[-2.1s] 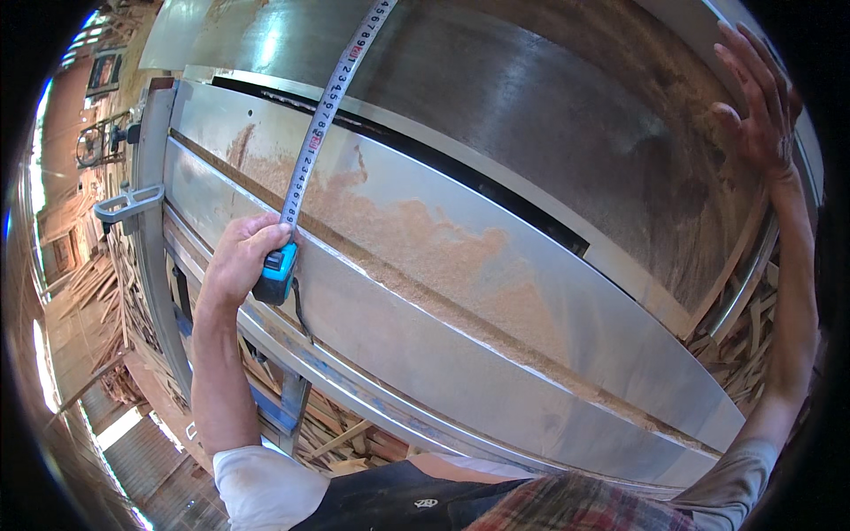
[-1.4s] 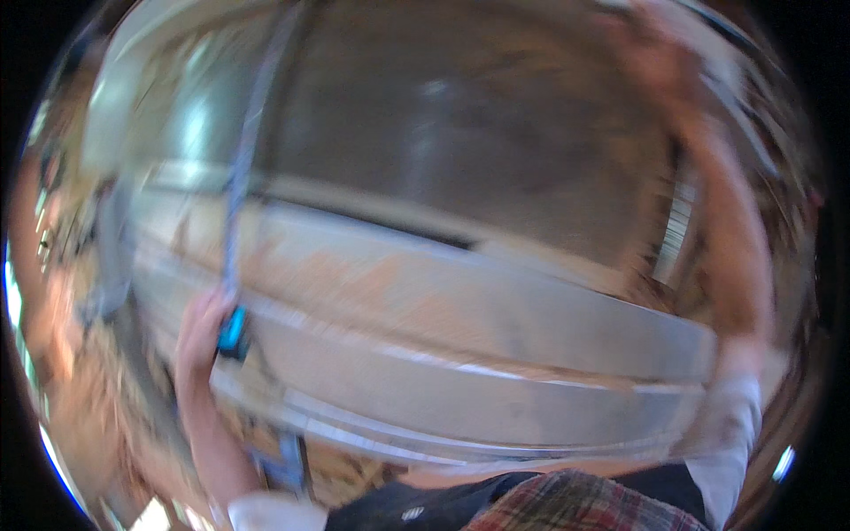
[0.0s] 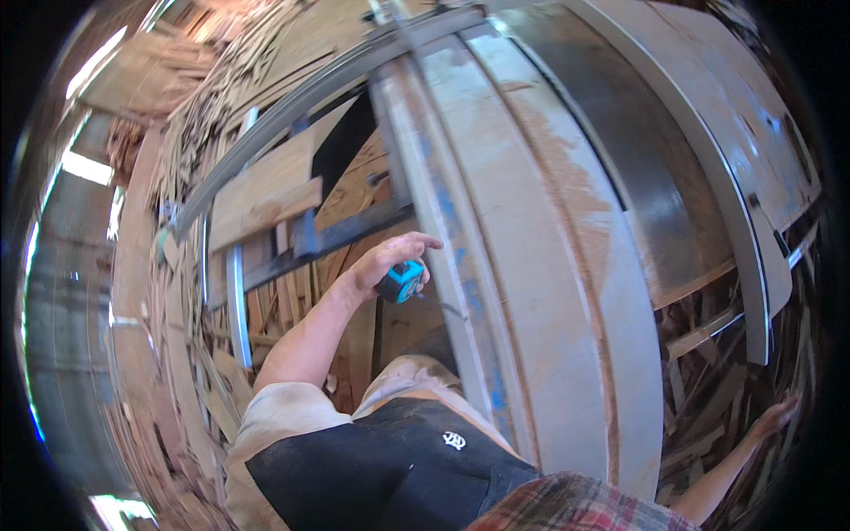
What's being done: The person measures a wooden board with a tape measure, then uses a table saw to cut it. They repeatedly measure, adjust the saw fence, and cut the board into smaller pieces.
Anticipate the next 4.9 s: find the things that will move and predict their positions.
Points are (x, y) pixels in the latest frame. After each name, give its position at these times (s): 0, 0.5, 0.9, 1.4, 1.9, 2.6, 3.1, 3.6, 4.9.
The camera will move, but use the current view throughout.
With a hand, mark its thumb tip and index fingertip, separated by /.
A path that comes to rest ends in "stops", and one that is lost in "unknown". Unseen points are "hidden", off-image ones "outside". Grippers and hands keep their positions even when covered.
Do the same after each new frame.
blue tape measure: (401, 279) (278, 305) (265, 289) (250, 270) stops
notched wooden board with dark stain: (266, 196) (266, 196) (266, 196) (266, 196) (266, 196) (266, 196) (267, 206) (280, 249) (431, 400)
left hand: (422, 249)/(439, 249) (267, 280)/(271, 284) (263, 256)/(253, 252) (303, 281)/(301, 268) (351, 350)/(353, 341) (285, 256)/(295, 257) (275, 233)/(286, 237) (257, 273)/(270, 263) (369, 302)/(409, 290)

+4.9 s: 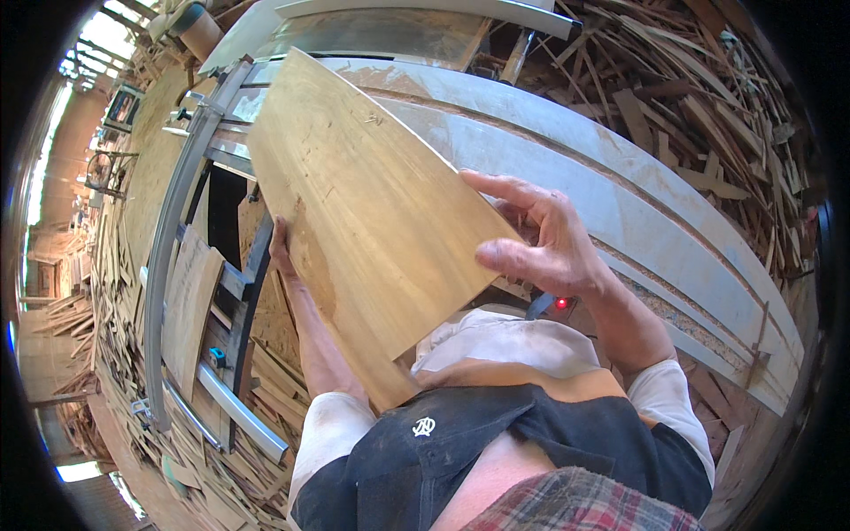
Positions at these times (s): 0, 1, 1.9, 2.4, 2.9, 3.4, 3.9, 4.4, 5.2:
notched wooden board with dark stain: (365, 212) (377, 215) (290, 163) (263, 207) (501, 112) (514, 62) (493, 46) (473, 44) (442, 43)
left hand: (282, 218)/(305, 200) (354, 180)/(350, 181) (375, 193)/(376, 182) (326, 222)/(344, 213) (406, 170)/(409, 168) (486, 89)/(482, 98) (469, 79)/(467, 91) (402, 99)/(392, 106) (318, 171)/(303, 195)
right hand: (482, 247)/(462, 179) (441, 253)/(435, 172) (313, 273)/(322, 139) (302, 364)/(252, 256) (613, 122)/(604, 86) (602, 90)/(605, 95) (576, 67)/(580, 69) (575, 71)/(552, 58) (551, 57)/(518, 49)

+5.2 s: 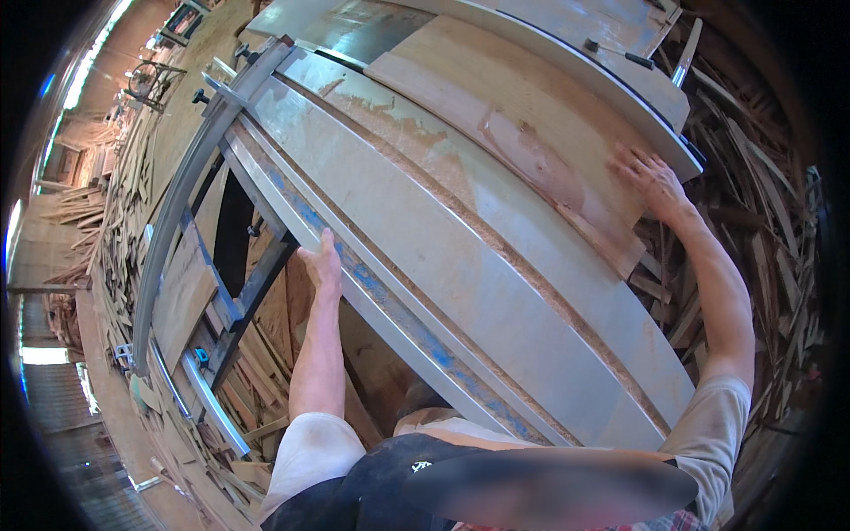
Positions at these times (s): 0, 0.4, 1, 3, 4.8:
notched wooden board with dark stain: (521, 130) (523, 132) (522, 132) (626, 170) (547, 135)
left hand: (327, 229)/(308, 242) (325, 229)/(309, 239) (325, 228)/(309, 238) (499, 397)/(494, 399) (498, 403)/(491, 391)
right hand: (645, 185)/(612, 159) (643, 190)/(609, 171) (648, 191)/(606, 166) (665, 170)/(623, 152) (661, 212)/(621, 176)

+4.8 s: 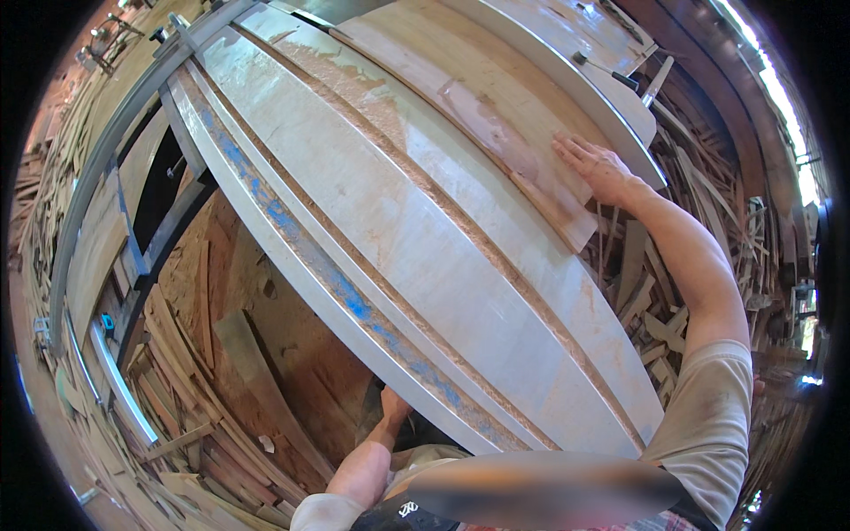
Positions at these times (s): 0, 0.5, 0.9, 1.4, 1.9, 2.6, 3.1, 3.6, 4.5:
notched wooden board with dark stain: (485, 100) (484, 108) (479, 105) (467, 98) (474, 105) (484, 112) stops
left hand: (419, 383)/(411, 371) (255, 241)/(253, 244) (263, 222)/(260, 229) (267, 221)/(262, 226) (267, 218)/(268, 222) (265, 215)/(265, 222) (268, 214)/(264, 219) (265, 209)/(263, 215) (268, 209)/(270, 212)
right hand: (595, 181)/(557, 142) (592, 182)/(555, 144) (575, 172)/(548, 138) (573, 167)/(545, 133) (583, 180)/(547, 135) (591, 188)/(554, 142) (595, 192)/(557, 145) (591, 191)/(554, 144) (589, 195)/(551, 143)

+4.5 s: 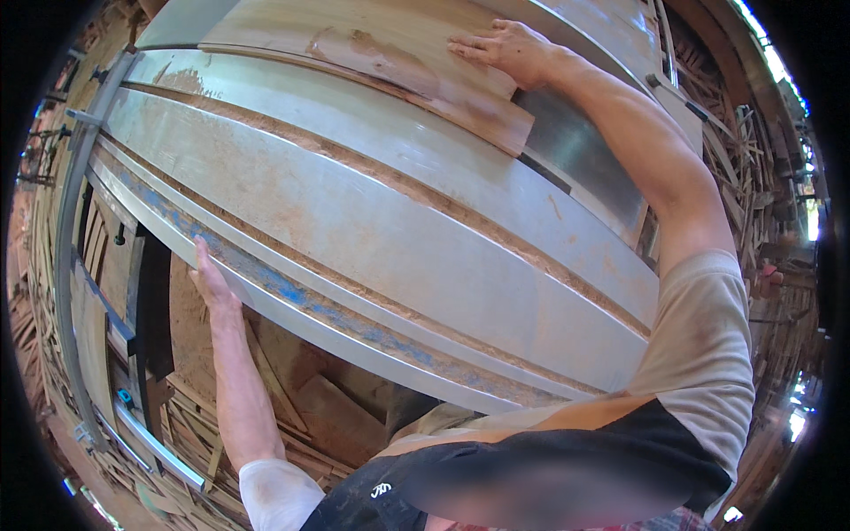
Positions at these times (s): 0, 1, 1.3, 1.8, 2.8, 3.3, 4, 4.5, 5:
blue tape measure: (124, 397) (124, 397) (124, 397) (124, 397) (124, 397) (132, 400) (152, 406) (171, 404) (149, 361)
notched wooden board with dark stain: (372, 46) (290, 28) (211, 54) (195, 53) (152, 319) (131, 375) stops
thin wooden offcut strip: hidden (322, 71) (304, 180) (162, 138) (107, 206) stops
left hand: (197, 234)/(208, 235) (209, 243)/(204, 259) (217, 247)/(213, 254) (174, 240)/(163, 234) (252, 351)/(227, 353) (128, 367)/(118, 371) (159, 392)/(163, 362) (189, 395)/(192, 371) (159, 344)/(160, 345)
right hand: (521, 85)/(451, 46) (435, 44)/(367, 19) (274, 63)/(236, 51) (233, 72)/(265, 27) (287, 325)/(310, 266) (341, 390)/(365, 359) (215, 399)/(228, 393) (233, 396)/(249, 398) (307, 331)/(310, 328)

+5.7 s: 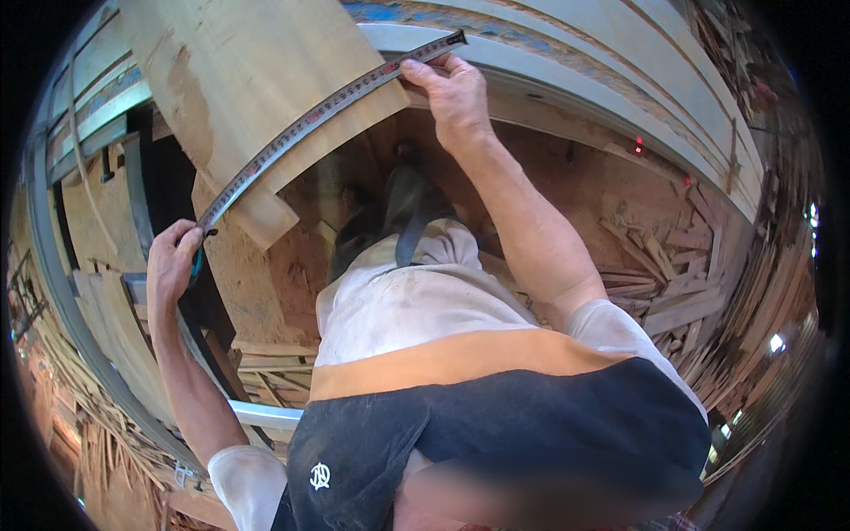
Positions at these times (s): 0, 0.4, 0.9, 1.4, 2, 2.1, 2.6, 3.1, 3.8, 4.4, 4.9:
blue tape measure: (193, 255) (200, 248) (196, 245) (205, 250) (188, 331) (187, 340) (185, 372) stops
notched wooden board with dark stain: (259, 86) (259, 86) (259, 86) (259, 86) (239, 44) (241, 38) (294, 71) (613, 118) (753, 221) hidden hidden
wooden push stick: (733, 166) (733, 166) (733, 166) (733, 166) (733, 166) (733, 166) (733, 166) (733, 166) (733, 166) (744, 165) (778, 163)
left hand: (198, 229)/(200, 237) (203, 225)/(205, 223) (204, 223)/(202, 219) (223, 228)/(205, 214) (184, 356)/(171, 366) (179, 357)/(169, 368) (183, 139)/(224, 105) (569, 140)/(571, 102) (519, 151)/(500, 138) (477, 208)/(455, 197) (610, 217)/(578, 156)
right hand: (405, 63)/(408, 56) (424, 56)/(429, 48) (431, 49)/(435, 41) (422, 55)/(424, 47) (383, 136)/(368, 138) (355, 128)/(340, 133) (408, 172)/(399, 155) (588, 270)/(590, 236) (726, 222)/(737, 226) (712, 113)/(718, 114) (693, 138)/(689, 119)

